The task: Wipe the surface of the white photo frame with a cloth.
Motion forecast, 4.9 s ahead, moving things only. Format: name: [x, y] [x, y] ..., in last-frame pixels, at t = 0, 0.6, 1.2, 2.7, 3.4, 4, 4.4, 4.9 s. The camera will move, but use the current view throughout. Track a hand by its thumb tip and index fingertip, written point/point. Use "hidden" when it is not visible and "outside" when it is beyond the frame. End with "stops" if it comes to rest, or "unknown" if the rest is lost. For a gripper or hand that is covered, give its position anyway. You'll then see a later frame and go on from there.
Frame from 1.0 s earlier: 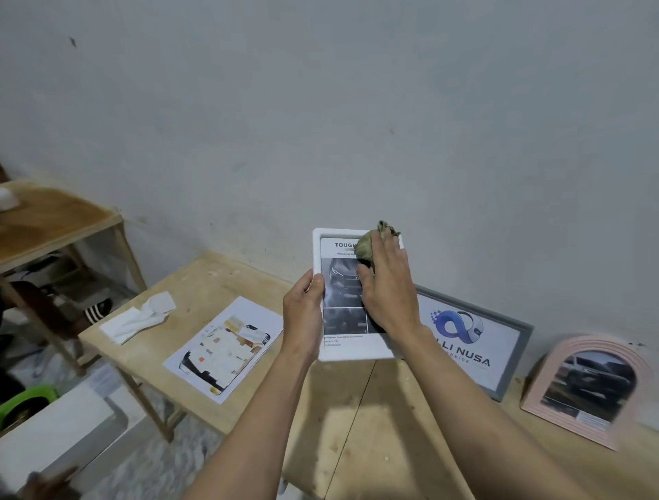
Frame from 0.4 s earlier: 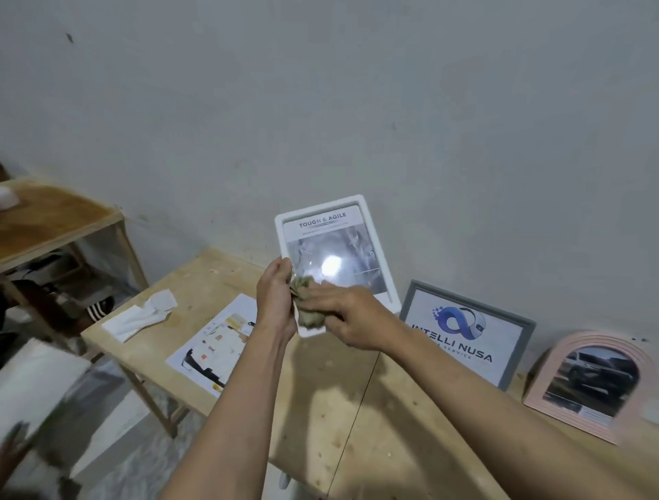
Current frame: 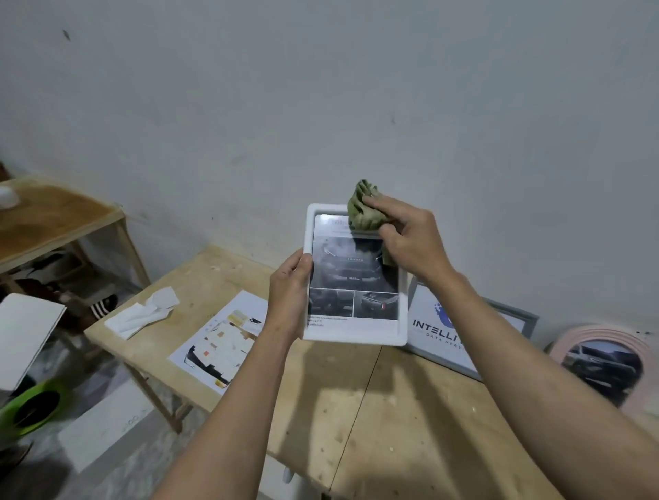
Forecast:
white photo frame: [355, 274] [355, 278] [354, 268] [336, 285] [322, 303] [331, 305] [377, 325] [528, 379]
green cloth: [367, 211] [366, 233] [349, 259] [358, 309] [352, 304] [359, 308] stops
left hand: [312, 253]/[319, 261] [312, 262]/[317, 275] [309, 247]/[306, 266] [310, 277]/[314, 279] [298, 299]/[302, 299] [304, 295]/[307, 296] [345, 308]/[350, 315] [485, 356]/[490, 355]
right hand: [387, 231]/[366, 203] [393, 248]/[368, 219] [370, 264]/[343, 243] [366, 312]/[352, 299] [350, 311]/[344, 302] [362, 301]/[359, 307] [411, 330]/[407, 331] [577, 409]/[569, 414]

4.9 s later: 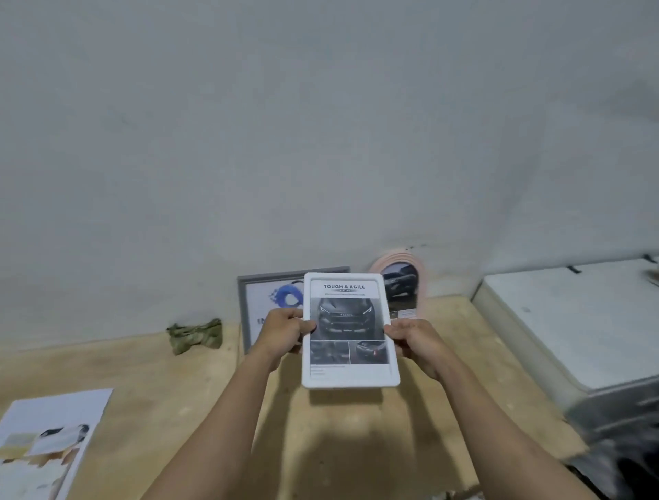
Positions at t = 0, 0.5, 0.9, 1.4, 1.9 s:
white photo frame: [349, 329] [472, 320] [491, 283] [485, 290] [478, 305]
left hand: [312, 329]/[315, 325] [442, 304]/[441, 310] [464, 280]/[466, 276] [456, 286]/[459, 282] [450, 299]/[451, 295]
right hand: [385, 332]/[383, 339] [507, 328]/[501, 331] [520, 290]/[518, 286] [512, 301]/[506, 296] [505, 321]/[502, 318]

